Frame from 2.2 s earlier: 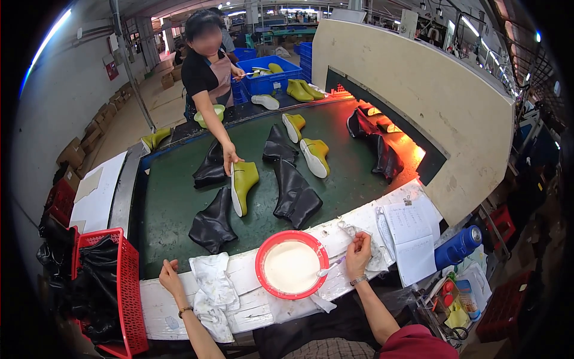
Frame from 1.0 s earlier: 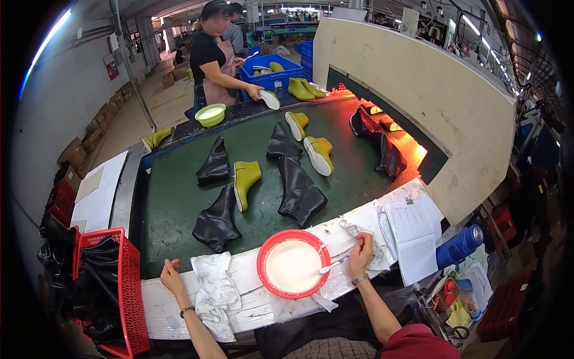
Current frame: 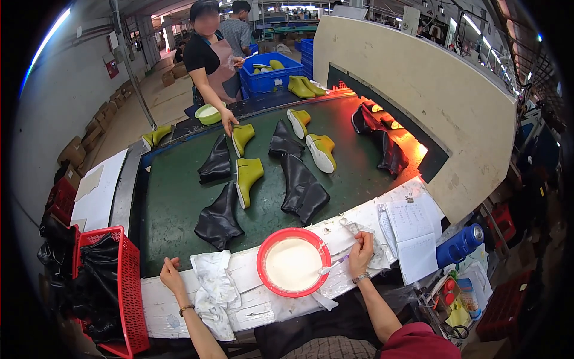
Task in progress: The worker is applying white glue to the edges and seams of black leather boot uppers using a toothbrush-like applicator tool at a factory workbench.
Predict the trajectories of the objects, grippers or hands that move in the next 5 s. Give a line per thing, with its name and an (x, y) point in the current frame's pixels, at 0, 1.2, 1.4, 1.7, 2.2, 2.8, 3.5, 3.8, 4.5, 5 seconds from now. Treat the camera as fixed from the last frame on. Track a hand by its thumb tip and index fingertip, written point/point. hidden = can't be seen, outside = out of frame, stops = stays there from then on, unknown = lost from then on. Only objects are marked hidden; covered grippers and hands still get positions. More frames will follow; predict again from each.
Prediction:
left hand: (166, 258)/(176, 260) (166, 258)/(176, 260) (166, 258)/(176, 260) (159, 261)/(168, 257) (166, 260)/(166, 255) (163, 259)/(175, 262) (165, 258)/(176, 261) (167, 257)/(178, 261) (149, 236)/(154, 231) (103, 177)/(106, 189)
right hand: (360, 244)/(358, 239) (358, 238)/(357, 238) (358, 237)/(357, 237) (356, 235)/(357, 234) (355, 236)/(356, 234) (354, 236)/(355, 234) (355, 235)/(356, 234) (357, 233)/(357, 233) (357, 232)/(358, 232) (366, 232)/(361, 234)

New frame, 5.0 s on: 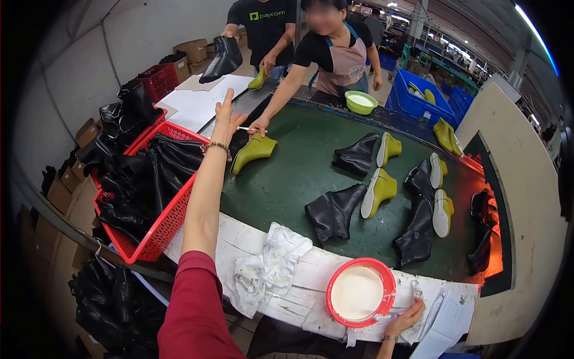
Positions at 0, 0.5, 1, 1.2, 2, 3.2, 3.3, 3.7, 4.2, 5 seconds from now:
black leather boot upper: (224, 59) (199, 72) (182, 147) (184, 225) (197, 282) (223, 248) stops
left hand: (231, 88)/(223, 100) (185, 83)/(186, 87) (152, 130)/(158, 116) (157, 177)/(166, 164) (182, 227)/(180, 228) (223, 245)/(213, 233) stops
right hand: (420, 303)/(414, 301) (420, 301)/(416, 299) (418, 297)/(417, 294) (418, 293)/(417, 290) (418, 294)/(418, 291) (423, 293)/(421, 289) (424, 293)/(422, 289) (426, 290)/(424, 285) stops

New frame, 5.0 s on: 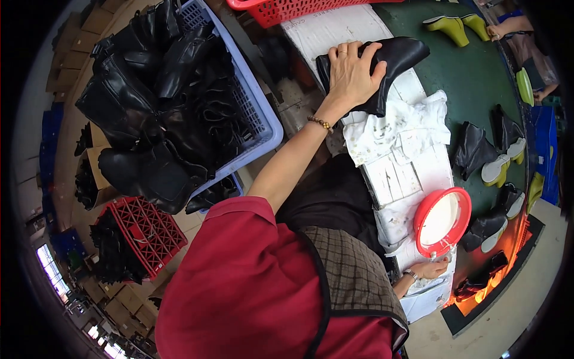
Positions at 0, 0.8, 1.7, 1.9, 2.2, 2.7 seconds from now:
black leather boot upper: (377, 72) (377, 36) (372, 19) (367, 16) (363, 35) (363, 62)
left hand: (382, 64)/(377, 45) (361, 34)/(360, 24) (354, 21)/(354, 14) (349, 20)/(349, 12) (345, 36)/(350, 26) (349, 57)/(355, 41)
right hand: (449, 263)/(448, 257) (444, 253)/(444, 253) (447, 254)/(445, 254) (448, 249)/(446, 250) (440, 259)/(440, 254) (439, 265)/(437, 255)

